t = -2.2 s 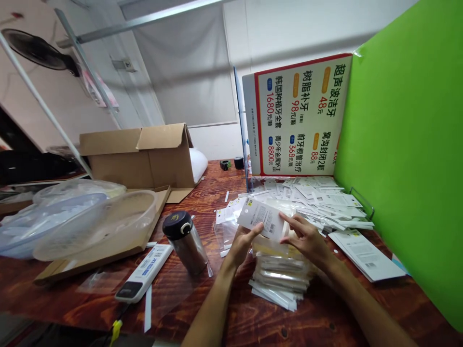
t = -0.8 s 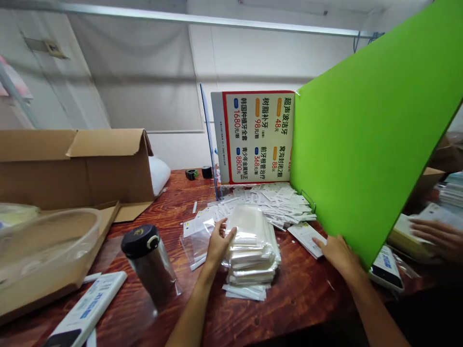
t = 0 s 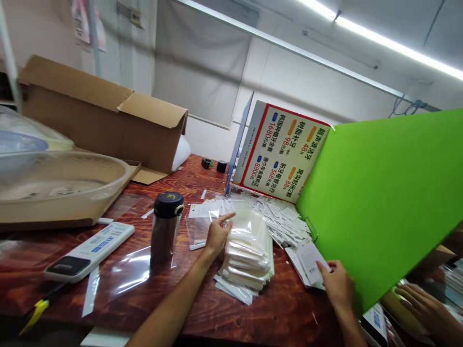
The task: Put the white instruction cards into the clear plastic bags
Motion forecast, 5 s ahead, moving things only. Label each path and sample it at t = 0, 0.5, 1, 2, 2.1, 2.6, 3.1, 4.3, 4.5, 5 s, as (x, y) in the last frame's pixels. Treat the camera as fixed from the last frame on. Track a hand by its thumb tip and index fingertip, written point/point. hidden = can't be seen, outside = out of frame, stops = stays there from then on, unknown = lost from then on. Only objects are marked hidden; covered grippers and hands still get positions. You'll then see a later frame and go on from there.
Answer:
white instruction card: (313, 262) (261, 240) (251, 220) (256, 230) (257, 229) (258, 225) (258, 226) (252, 220) (254, 218) (255, 211)
white instruction card: hidden hidden hidden (262, 249) (262, 246) (256, 237) (253, 243) (258, 245) (259, 243) (255, 243)
clear plastic bag: (247, 227) (240, 228) (236, 221) (239, 220) (239, 219) (240, 219) (240, 220) (241, 217) (242, 213) (245, 213)
left hand: (234, 219)/(235, 213) (229, 211)/(229, 209) (231, 211)/(230, 210) (234, 215)/(231, 211) (234, 216)/(231, 211) (242, 221)/(241, 216) (239, 217)/(242, 217) (251, 240)/(246, 219) (251, 234)/(247, 221) (246, 225)/(246, 222)
right hand: (320, 259)/(323, 263) (273, 228)/(275, 236) (264, 223)/(262, 224) (267, 231)/(268, 235) (267, 230)/(269, 234) (269, 225)/(270, 234) (267, 236)/(261, 226) (264, 227)/(260, 225) (265, 228)/(259, 229) (262, 233)/(260, 234)

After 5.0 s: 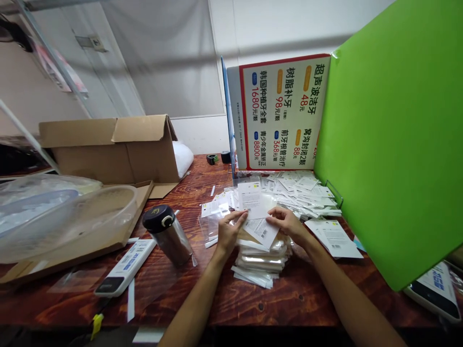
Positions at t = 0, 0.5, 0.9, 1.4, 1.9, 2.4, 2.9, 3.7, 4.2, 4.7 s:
white instruction card: (251, 200) (252, 199) (252, 197) (262, 187) hidden hidden hidden hidden hidden hidden
white instruction card: (262, 230) (264, 232) (262, 232) (270, 218) (289, 205) (271, 233) (270, 228) (257, 213) (258, 220) hidden
clear plastic bag: (251, 200) (252, 199) (252, 197) (262, 187) hidden hidden hidden hidden hidden hidden
left hand: (247, 215)/(248, 212) (251, 219)/(250, 213) (249, 216)/(248, 213) (248, 215)/(243, 204) (234, 209)/(231, 201) (231, 208)/(225, 203) (233, 208)/(227, 203) (240, 211)/(240, 207) (250, 218)/(253, 212) (242, 211)/(239, 206)
right hand: (266, 219)/(267, 219) (265, 216)/(270, 223) (263, 219)/(270, 226) (276, 206)/(277, 211) (289, 199)/(290, 198) (271, 222)/(263, 213) (268, 218)/(264, 211) (270, 221)/(268, 207) (267, 217)/(267, 209) (320, 212)/(318, 213)

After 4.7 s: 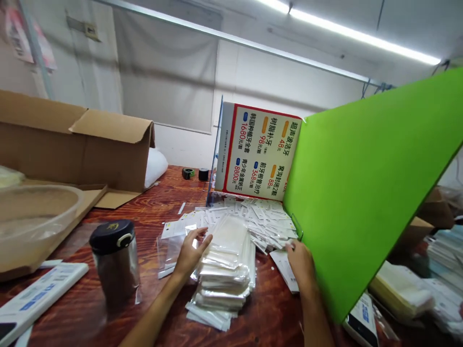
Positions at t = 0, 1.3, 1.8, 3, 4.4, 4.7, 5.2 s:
white instruction card: (285, 269) (289, 274) (234, 221) (224, 241) (225, 229) (226, 231) (231, 228)
clear plastic bag: (229, 238) (229, 238) (220, 235) (210, 225) (217, 228) (220, 230) (226, 231)
left hand: (212, 236)/(209, 230) (206, 234)/(201, 233) (202, 234)/(201, 234) (207, 232)/(203, 235) (220, 239)/(216, 231) (220, 239)/(217, 232) (226, 252)/(221, 235)
right hand: (284, 244)/(283, 245) (308, 264)/(311, 271) (256, 227)/(261, 220) (241, 248)/(240, 239) (234, 253)/(234, 248) (233, 254)/(234, 242) (232, 254)/(236, 232)

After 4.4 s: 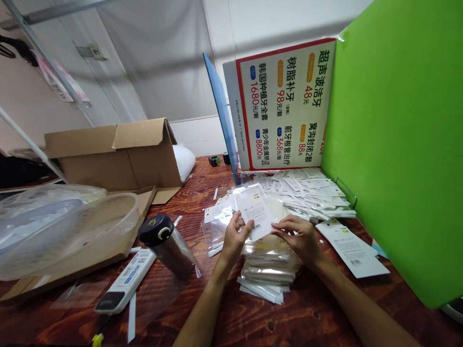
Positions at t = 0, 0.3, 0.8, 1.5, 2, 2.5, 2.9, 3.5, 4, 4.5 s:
white instruction card: (255, 210) (257, 212) (261, 208) (263, 204) hidden hidden hidden hidden hidden hidden
white instruction card: (352, 250) (352, 250) (352, 250) (352, 250) (352, 250) (348, 245) (308, 199) (272, 219) (272, 232) (263, 219)
clear plastic bag: (251, 207) (255, 209) (261, 208) (263, 204) hidden hidden hidden hidden hidden hidden
clear plastic bag: hidden hidden hidden hidden (262, 218) (262, 218) (259, 218) (244, 206) (252, 216) (249, 212)
left hand: (254, 220)/(249, 211) (254, 220)/(250, 212) (264, 231)/(255, 214) (259, 225)/(260, 225) (242, 214)/(244, 213) (241, 218)/(241, 211) (243, 217)/(242, 217) (230, 212)/(224, 209) (234, 213)/(228, 210) (243, 216)/(239, 212)
right hand: (273, 232)/(271, 226) (272, 233)/(270, 221) (271, 232)/(271, 210) (275, 228)/(275, 216) (334, 210)/(335, 211) (364, 251)/(377, 258) (323, 206)/(331, 203) (290, 210)/(289, 209) (285, 220)/(284, 220) (282, 225)/(280, 215)

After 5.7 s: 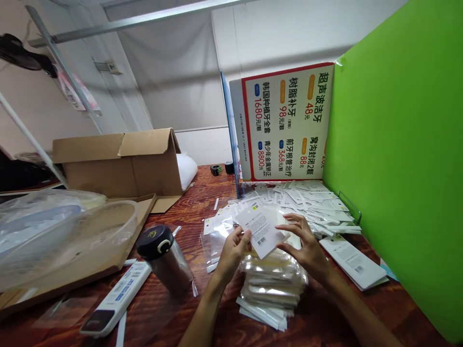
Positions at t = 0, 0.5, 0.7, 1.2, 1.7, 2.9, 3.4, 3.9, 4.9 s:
white instruction card: (353, 262) (353, 262) (353, 262) (353, 262) (353, 262) (353, 262) (355, 262) (286, 224) (298, 207)
left hand: (254, 230)/(256, 231) (258, 235)/(261, 237) (262, 239)/(262, 247) (249, 228)/(245, 225) (250, 232)/(246, 227) (240, 228)/(242, 221) (243, 229)/(246, 226) unknown
right hand: (278, 243)/(277, 229) (271, 253)/(272, 227) (273, 246)/(276, 231) (327, 214)/(331, 204) (302, 229)/(312, 238) (356, 264)/(369, 265) (381, 260)/(386, 261) (305, 214)/(305, 209) (309, 212)/(303, 206)

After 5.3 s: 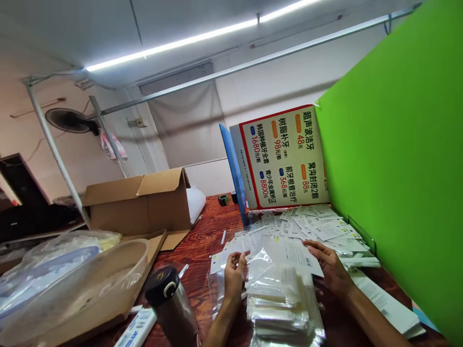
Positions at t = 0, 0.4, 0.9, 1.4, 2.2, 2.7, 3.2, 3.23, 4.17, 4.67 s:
white instruction card: (302, 256) (277, 289) (259, 278) (252, 269) (259, 264) (259, 258) (252, 263) (253, 263) hidden hidden
white instruction card: (386, 304) (386, 304) (386, 304) (386, 304) (386, 304) (386, 304) (386, 304) (386, 304) (386, 304) (370, 296)
clear plastic bag: (265, 252) (265, 256) (263, 259) (260, 260) (263, 257) (262, 257) (262, 262) (263, 263) hidden hidden
left hand: (246, 253)/(244, 256) (245, 253)/(241, 248) (241, 251)/(239, 247) (241, 250)/(241, 250) (245, 251)/(245, 250) (249, 255)/(251, 250) (258, 262)/(262, 259) (259, 263)/(263, 260) (258, 259)/(252, 253) (245, 252)/(249, 249)
right hand: (308, 248)/(304, 243) (299, 262)/(299, 264) (296, 258)/(296, 257) (294, 255)/(295, 253) (294, 253)/(295, 251) (287, 264)/(287, 247) (282, 274)/(283, 252) (282, 273)/(283, 250) (377, 296)/(402, 316) (387, 293)/(411, 304)

